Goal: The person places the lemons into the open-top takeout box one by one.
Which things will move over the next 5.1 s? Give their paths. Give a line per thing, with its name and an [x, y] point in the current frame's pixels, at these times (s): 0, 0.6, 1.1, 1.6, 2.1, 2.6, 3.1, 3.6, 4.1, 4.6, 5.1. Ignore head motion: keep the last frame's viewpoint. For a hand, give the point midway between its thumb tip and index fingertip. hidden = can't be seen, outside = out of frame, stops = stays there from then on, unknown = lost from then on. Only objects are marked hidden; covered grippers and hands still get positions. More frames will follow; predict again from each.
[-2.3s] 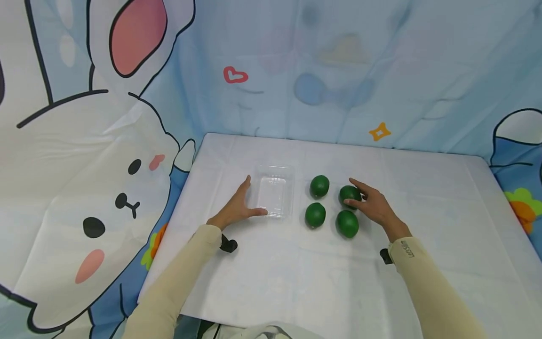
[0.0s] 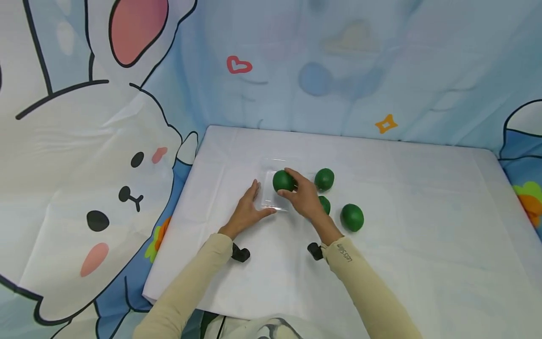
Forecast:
green lemon: [283, 182] [268, 192] [279, 196] stops
green lemon: [352, 218] [352, 218] [352, 218] [352, 218] [352, 218] [352, 217] [348, 206] [294, 186] [273, 174] [273, 178] [275, 180]
right hand: [296, 180] [283, 189] [290, 187] [355, 189] [368, 213] [364, 215] [360, 206] [308, 186] [286, 172] [287, 175] [293, 175]

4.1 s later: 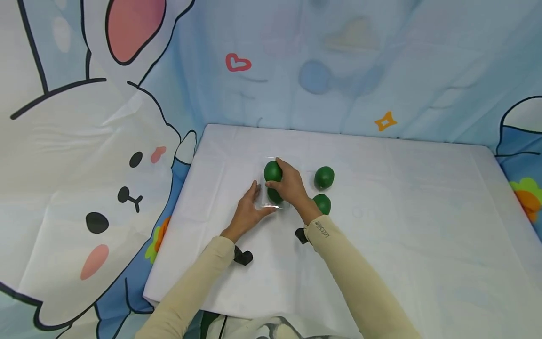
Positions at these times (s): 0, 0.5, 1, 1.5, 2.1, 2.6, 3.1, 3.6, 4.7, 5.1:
green lemon: [322, 204] [322, 204] [322, 204] [322, 204] [322, 204] [321, 207] [321, 207] [321, 207] [314, 191] [297, 177]
right hand: [286, 170] [287, 174] [293, 173] [331, 190] [334, 205] [334, 204] [334, 205] [334, 205] [327, 190] [311, 176]

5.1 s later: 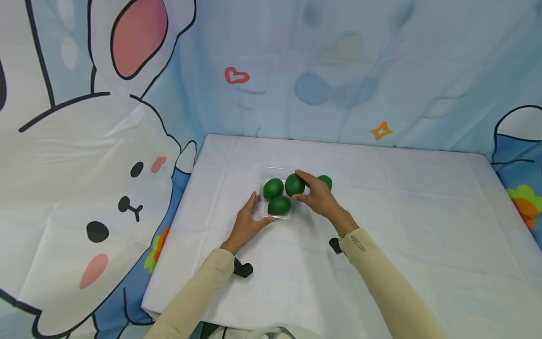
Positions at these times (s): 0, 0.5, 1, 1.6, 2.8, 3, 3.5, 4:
right hand: [308, 184] [302, 181] [300, 180] [302, 182] [337, 181] stops

